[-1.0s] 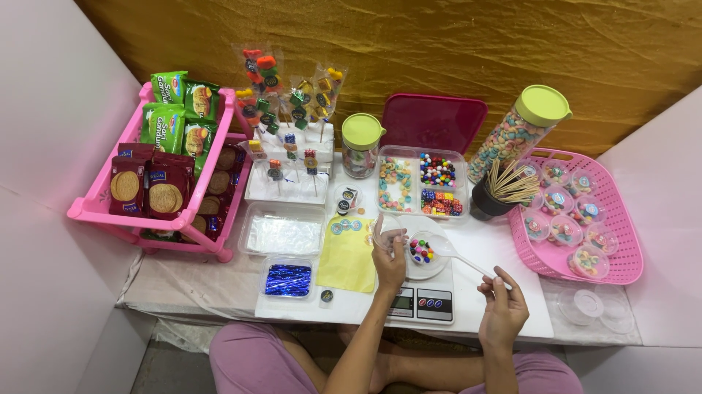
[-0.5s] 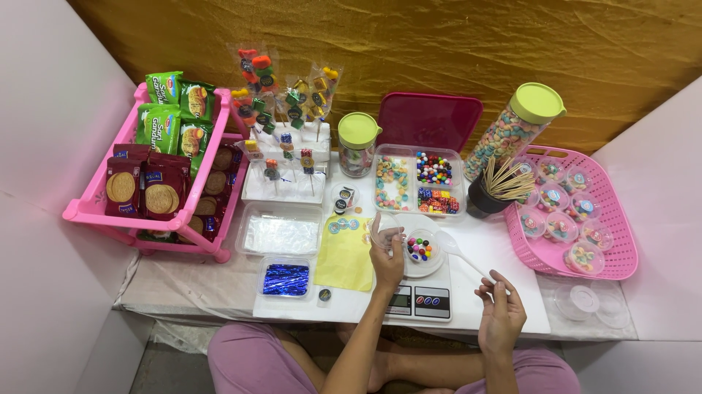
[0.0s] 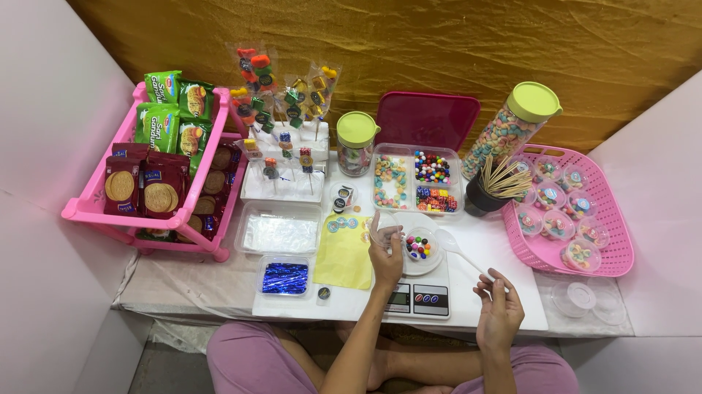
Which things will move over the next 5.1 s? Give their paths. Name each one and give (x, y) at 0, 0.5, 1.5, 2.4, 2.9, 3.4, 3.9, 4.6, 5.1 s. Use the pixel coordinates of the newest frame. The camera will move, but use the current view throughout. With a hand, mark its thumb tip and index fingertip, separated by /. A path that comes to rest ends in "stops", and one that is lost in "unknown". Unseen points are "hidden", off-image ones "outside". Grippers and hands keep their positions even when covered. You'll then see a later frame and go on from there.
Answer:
white plastic spoon: (465, 258) (472, 237) (447, 175) (451, 184) (453, 247) (454, 233) (449, 179) stops
small yellow bead: hidden hidden hidden (437, 166) (431, 229) hidden hidden hidden hidden
right hand: (500, 281)/(491, 272) (498, 258)/(495, 250) (450, 183)/(452, 174) (465, 197)/(466, 189) (486, 267)/(481, 259) (476, 259)/(477, 247) (452, 184)/(456, 177) stops

